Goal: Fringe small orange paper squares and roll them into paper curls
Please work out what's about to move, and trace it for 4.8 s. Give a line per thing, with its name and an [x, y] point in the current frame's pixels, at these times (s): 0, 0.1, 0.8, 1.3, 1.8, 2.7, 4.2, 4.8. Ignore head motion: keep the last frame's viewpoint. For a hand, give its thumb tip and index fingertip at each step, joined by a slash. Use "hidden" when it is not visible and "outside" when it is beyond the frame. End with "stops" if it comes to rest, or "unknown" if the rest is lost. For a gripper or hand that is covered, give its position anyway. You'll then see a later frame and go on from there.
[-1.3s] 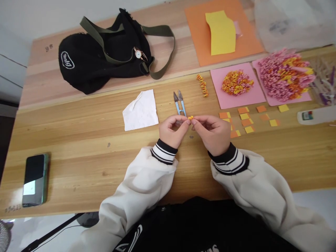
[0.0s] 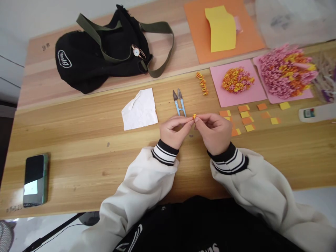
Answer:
left hand: [194, 122]/[196, 120] [194, 122]/[197, 120] [194, 120]/[194, 118] [196, 120]/[194, 119] [195, 119]/[192, 118] [192, 118]/[188, 118] [194, 119]/[192, 120] [195, 119]/[193, 118]

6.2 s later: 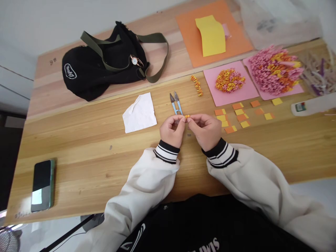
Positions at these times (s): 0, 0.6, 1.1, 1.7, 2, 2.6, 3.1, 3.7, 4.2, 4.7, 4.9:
small orange and yellow paper curl: [187, 116] [189, 117] [192, 116] [187, 115] [186, 116] [186, 116] [189, 114] [191, 115] [188, 118] [185, 125] [186, 124]
left hand: [188, 117]/[184, 119] [188, 118]/[186, 119] [189, 120]/[191, 118] [188, 117]/[185, 117] [189, 116]/[185, 118] [189, 117]/[186, 120] [189, 117]/[188, 118] [191, 119]/[190, 118] [186, 118]/[186, 119] [187, 128]/[183, 123] [186, 128]/[183, 123]
right hand: [187, 119]/[187, 120] [188, 119]/[188, 120] [191, 118]/[190, 118] [189, 121]/[184, 118] [189, 120]/[186, 118] [187, 118]/[186, 118] [189, 117]/[188, 117] [190, 117]/[190, 119] [187, 119]/[188, 122] [185, 129]/[186, 130] [185, 129]/[187, 129]

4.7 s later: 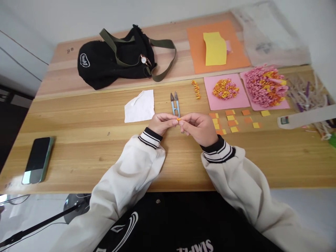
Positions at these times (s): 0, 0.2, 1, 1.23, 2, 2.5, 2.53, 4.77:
small orange and yellow paper curl: [178, 120] [180, 119] [177, 115] [175, 110] [189, 102] [188, 104] [188, 104] [185, 103]
left hand: [179, 122]/[177, 119] [179, 122]/[177, 119] [177, 113]/[177, 114] [172, 109]/[174, 112] [191, 101]/[188, 105] [188, 105]/[190, 105] [188, 105]/[190, 105] [186, 105]/[186, 104]
right hand: [178, 122]/[179, 124] [178, 122]/[180, 124] [180, 118]/[176, 118] [186, 114]/[181, 118] [152, 171]/[159, 176] [144, 180]/[154, 178] [144, 181]/[153, 178] unknown

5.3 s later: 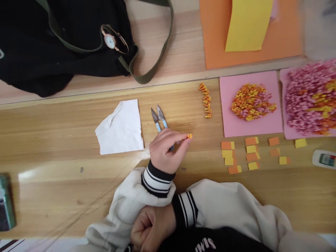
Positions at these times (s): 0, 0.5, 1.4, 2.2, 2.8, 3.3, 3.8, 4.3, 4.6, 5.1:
small orange and yellow paper curl: [190, 136] [193, 126] [194, 127] [193, 131] [191, 134] [193, 136] [194, 137] [194, 137] [192, 139] [192, 139]
left hand: [190, 138]/[190, 140] [191, 131]/[191, 131] [193, 133]/[194, 130] [194, 134]/[194, 135] [193, 137]/[194, 141] [196, 140]/[194, 142] [195, 140]/[194, 141] [195, 140]/[192, 140] [194, 141]/[190, 144] [193, 141]/[188, 146]

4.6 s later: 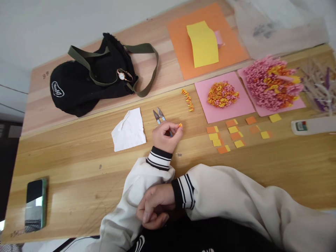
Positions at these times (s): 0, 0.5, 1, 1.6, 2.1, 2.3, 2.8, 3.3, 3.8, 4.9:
small orange and yellow paper curl: [180, 125] [180, 126] [182, 125] [183, 126] [183, 123] [182, 123] [181, 121] [180, 121] [181, 121] [177, 119]

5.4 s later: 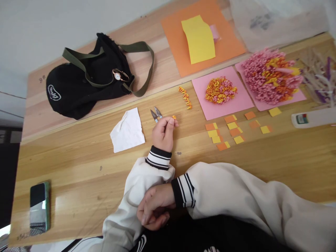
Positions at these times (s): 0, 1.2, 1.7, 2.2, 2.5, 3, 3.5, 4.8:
left hand: [175, 119]/[177, 126] [176, 120]/[179, 124] [177, 120]/[181, 124] [179, 121]/[180, 121] stops

